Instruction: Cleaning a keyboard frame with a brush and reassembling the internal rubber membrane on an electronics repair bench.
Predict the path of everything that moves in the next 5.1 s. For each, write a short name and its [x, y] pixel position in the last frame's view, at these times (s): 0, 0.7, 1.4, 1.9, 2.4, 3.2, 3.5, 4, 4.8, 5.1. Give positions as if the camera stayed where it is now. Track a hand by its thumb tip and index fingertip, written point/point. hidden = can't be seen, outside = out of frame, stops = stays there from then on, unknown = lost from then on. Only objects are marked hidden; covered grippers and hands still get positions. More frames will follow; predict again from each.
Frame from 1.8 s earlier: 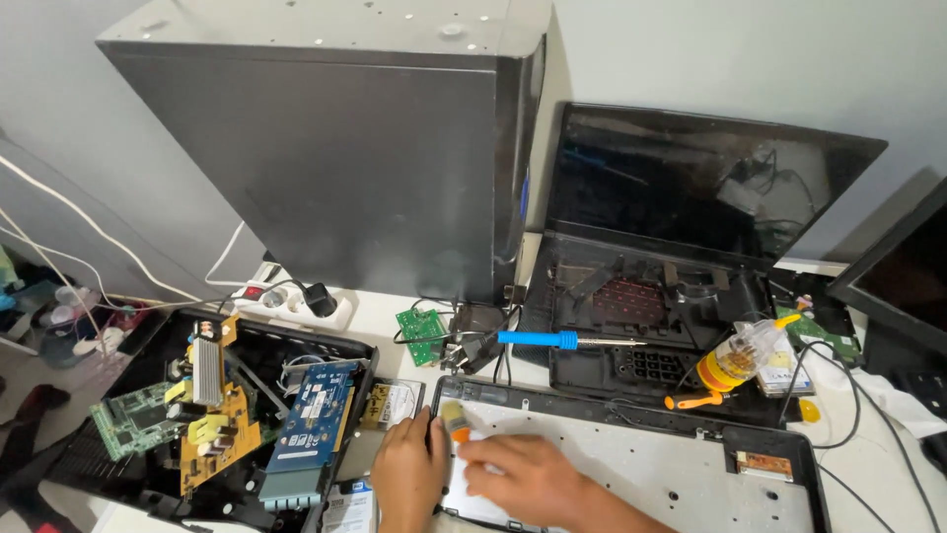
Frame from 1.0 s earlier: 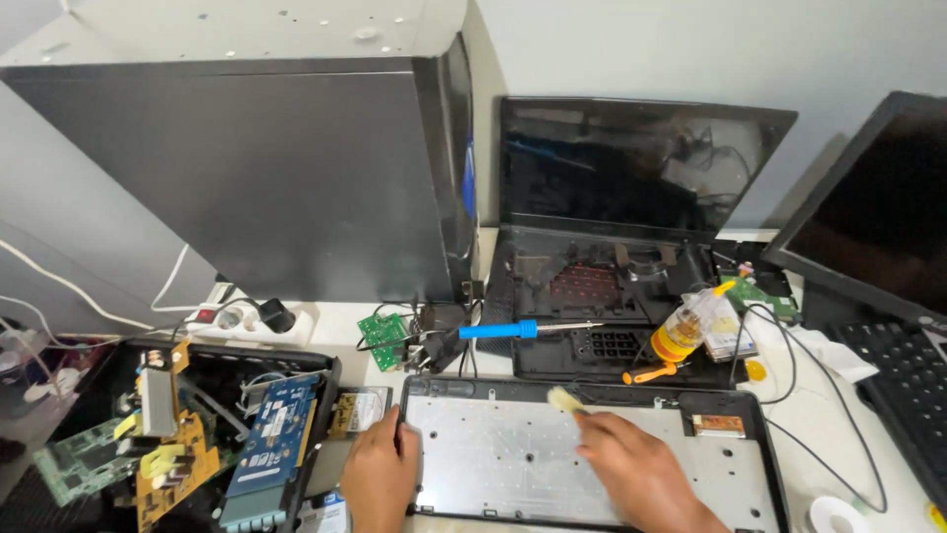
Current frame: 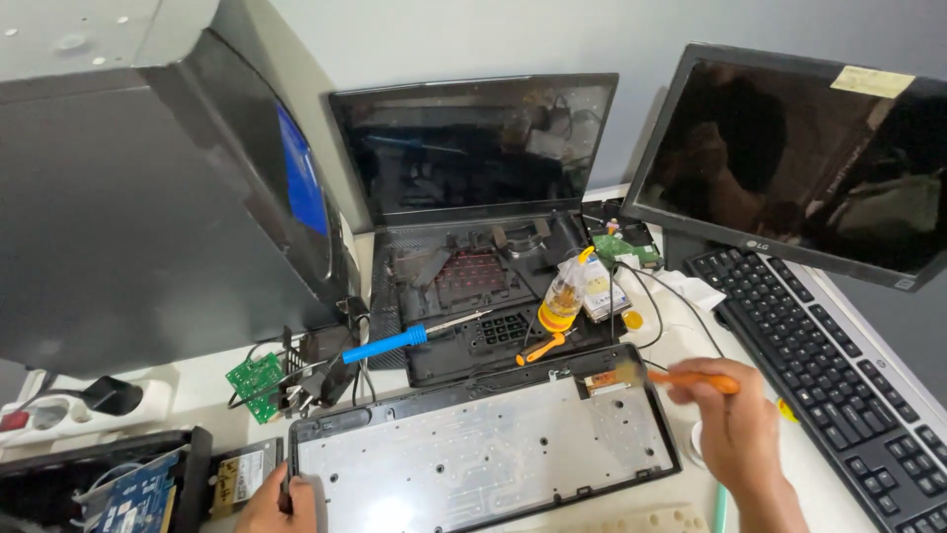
orange-handled brush: [678, 379] [682, 372] [678, 404] [632, 414] [608, 438] [523, 500] [319, 515] [596, 395] [528, 415] [576, 408]
right hand: [698, 384]/[686, 379] [707, 380]/[679, 372] [677, 410]/[673, 397] [638, 389]/[634, 384] [608, 442]/[603, 433] [540, 477]/[533, 466] outside [604, 397]/[604, 380] [532, 458]/[527, 452] [558, 448]/[566, 442]

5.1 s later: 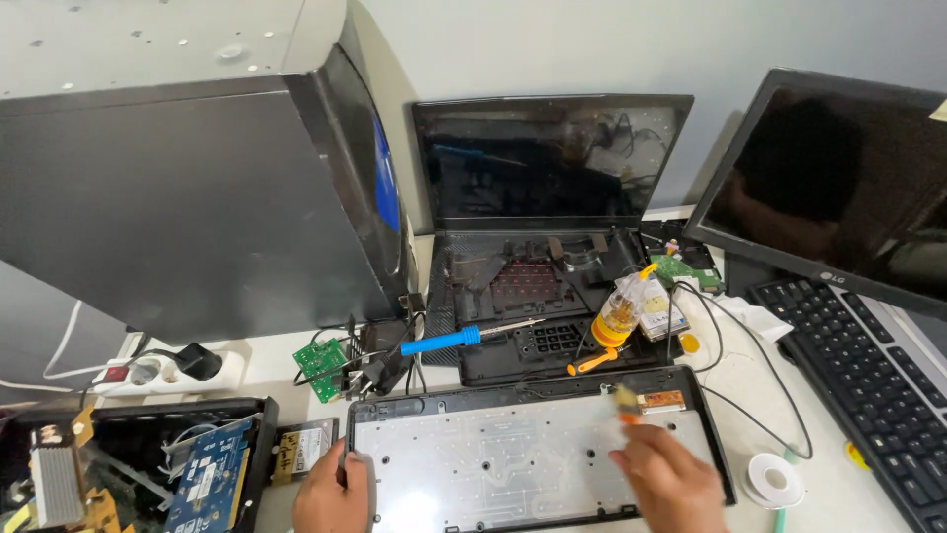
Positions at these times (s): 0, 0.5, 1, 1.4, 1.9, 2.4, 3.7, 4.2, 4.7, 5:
orange-handled brush: [630, 417] [634, 405] [595, 411] [542, 433] [528, 442] [566, 424] [793, 419] stops
left hand: [349, 458]/[344, 443] [349, 456]/[341, 444] [349, 458]/[341, 445] [351, 458]/[343, 445] [351, 457]/[343, 444] [349, 460]/[345, 444] outside outside outside outside
right hand: [611, 455]/[619, 449] [624, 435]/[635, 424] [597, 449]/[608, 447] [563, 475]/[561, 477] [554, 480]/[556, 477] [589, 438]/[586, 431] [843, 452]/[851, 440] outside outside outside/[760, 507]

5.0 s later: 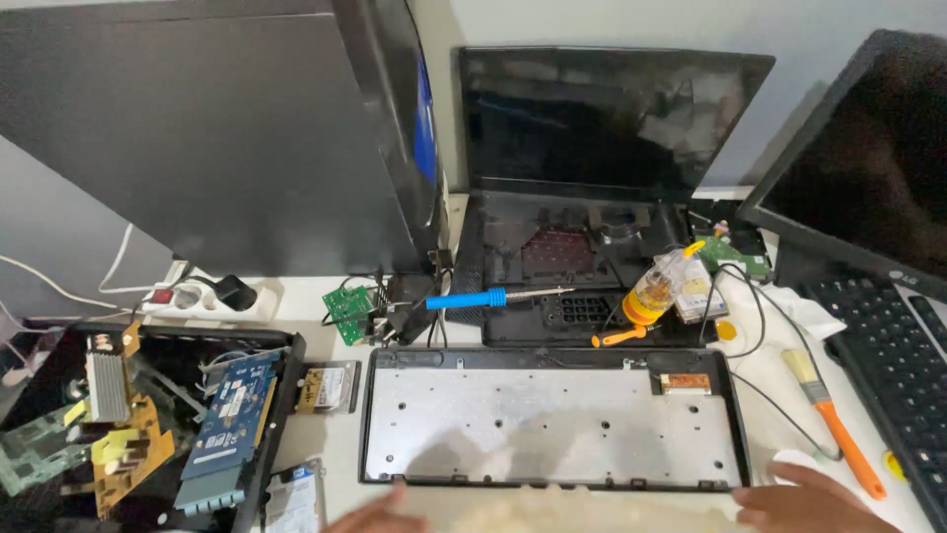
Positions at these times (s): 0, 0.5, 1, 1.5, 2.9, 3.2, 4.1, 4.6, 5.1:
translucent rubber keyboard membrane: [570, 511] [553, 461] [542, 422] [550, 363] [546, 414] [544, 415] [550, 423] stops
left hand: [414, 508]/[420, 469] [386, 471]/[410, 441] [399, 393]/[410, 374] [369, 374]/[378, 368] [391, 463]/[396, 451] [385, 470]/[396, 455] [372, 459]/[374, 450] [423, 461]/[415, 447] [526, 395]/[538, 398]
right hand: [799, 532]/[776, 485] [740, 472]/[718, 450] [668, 388]/[661, 373] [743, 382]/[731, 372] [738, 458]/[701, 445] [735, 463]/[696, 447] [737, 460]/[715, 447] [714, 478]/[682, 456] [618, 393]/[621, 393]

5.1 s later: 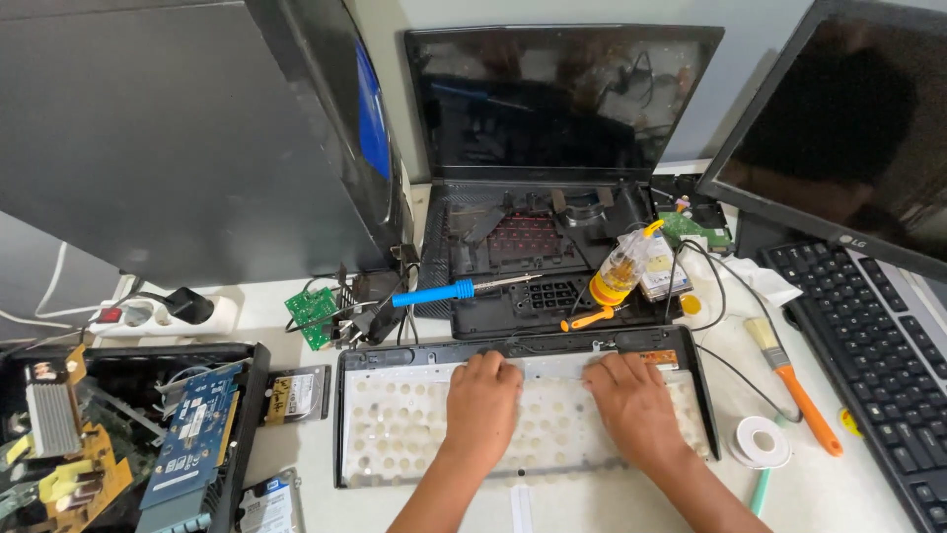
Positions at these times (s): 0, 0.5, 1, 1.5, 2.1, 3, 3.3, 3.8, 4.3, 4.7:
translucent rubber keyboard membrane: [525, 420] [526, 419] [513, 413] [512, 408] [514, 407] [516, 408] [518, 410] [511, 414] stops
left hand: [500, 388]/[511, 390] [497, 376]/[513, 375] [573, 443]/[579, 405] [566, 438]/[567, 393] [562, 442]/[572, 403] [570, 426]/[566, 403] [579, 441]/[573, 415] [586, 451]/[578, 413] [618, 414]/[631, 399] [661, 429]/[655, 389]
right hand: [588, 379]/[592, 379] [593, 370]/[593, 368] [610, 375]/[608, 360] [643, 415]/[633, 398] [666, 430]/[644, 411] [612, 422]/[592, 404] [607, 427]/[591, 415] [683, 406]/[673, 392] [680, 392]/[670, 378] [675, 380]/[671, 375]

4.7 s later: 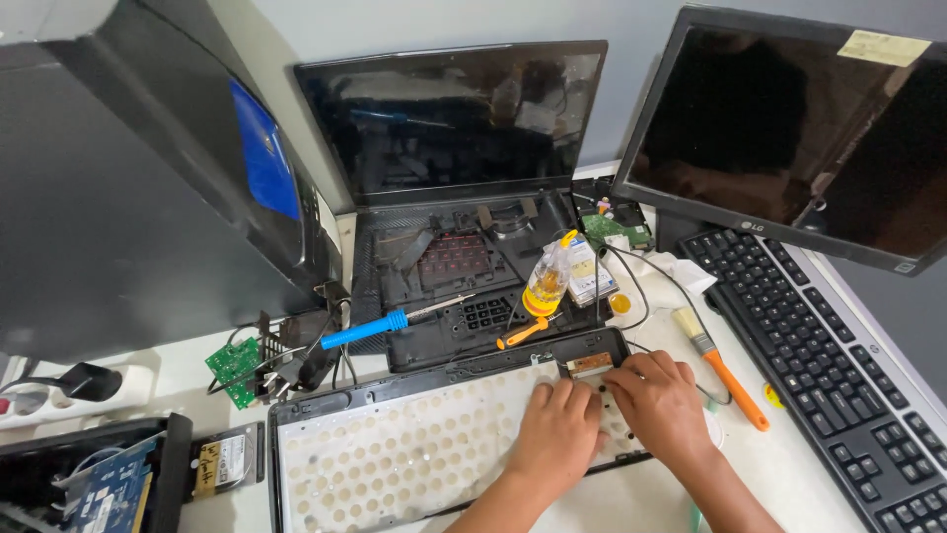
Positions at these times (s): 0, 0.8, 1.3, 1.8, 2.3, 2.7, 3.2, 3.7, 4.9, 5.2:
left hand: [605, 437]/[594, 398] [622, 464]/[621, 436] [487, 503]/[484, 469] [277, 470]/[283, 439] [281, 444]/[279, 445] [281, 442]/[273, 440] [315, 496]/[295, 488] [341, 488]/[342, 459] [304, 496]/[293, 440] outside/[264, 478]
right hand: [614, 384]/[609, 380] [643, 434]/[645, 434] [566, 443]/[561, 435] [442, 497]/[431, 487] [456, 488]/[442, 477] [449, 492]/[436, 474] [433, 481]/[422, 454] [428, 467]/[413, 436] [431, 501]/[410, 463] [430, 500]/[409, 463]

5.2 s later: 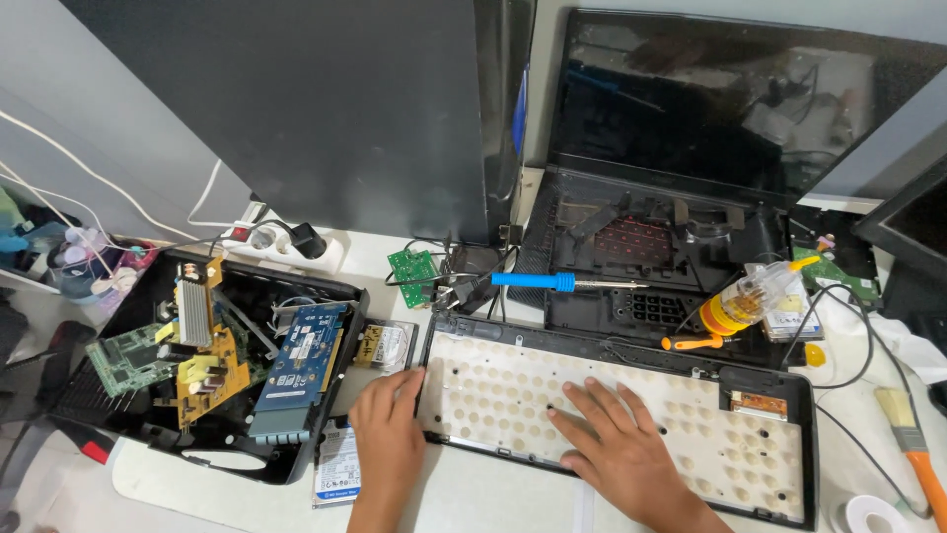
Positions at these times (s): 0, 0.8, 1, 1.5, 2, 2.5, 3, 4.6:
translucent rubber keyboard membrane: [605, 416] [604, 417] [605, 416] [606, 420] [617, 418] [619, 418] [610, 418] [596, 472]
black keyboard frame with metal plate: [610, 412] [610, 412] [610, 412] [610, 412] [610, 412] [610, 412] [610, 412] [597, 464]
left hand: [401, 419]/[422, 372] [422, 447]/[435, 412] [424, 443]/[437, 414] [511, 400]/[486, 352] [430, 360]/[442, 330] [432, 353]/[443, 324] [511, 397]/[484, 341] [565, 509]/[573, 493]
right hand: [560, 456]/[552, 415] [559, 459]/[549, 414] [559, 458]/[549, 416] [606, 472]/[603, 420] [623, 477]/[619, 422] [623, 475]/[620, 421] [620, 472]/[620, 419] outside

